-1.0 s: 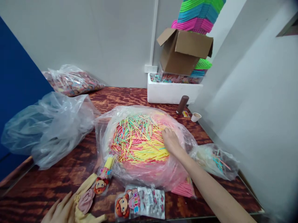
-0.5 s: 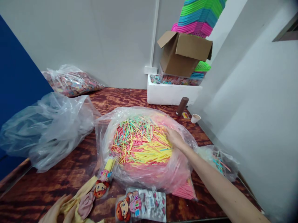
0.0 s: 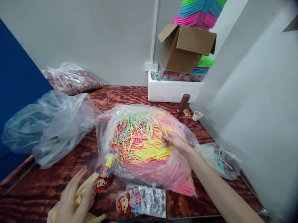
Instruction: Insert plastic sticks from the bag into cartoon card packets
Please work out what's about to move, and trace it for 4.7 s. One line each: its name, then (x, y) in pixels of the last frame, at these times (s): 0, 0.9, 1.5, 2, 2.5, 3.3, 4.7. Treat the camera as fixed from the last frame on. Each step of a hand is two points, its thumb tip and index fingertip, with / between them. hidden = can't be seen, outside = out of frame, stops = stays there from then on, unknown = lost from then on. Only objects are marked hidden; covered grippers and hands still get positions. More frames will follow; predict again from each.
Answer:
cartoon card packet: hidden hidden hidden (140, 198) (145, 215) hidden (141, 202)
small bunch of plastic sticks: hidden (163, 145) (167, 149) stops
right hand: (161, 136)/(164, 139) (163, 145)/(163, 146) (167, 149)/(164, 148) (166, 150)/(162, 152) (165, 152)/(162, 154) (165, 152)/(161, 154) (166, 150)/(163, 151)

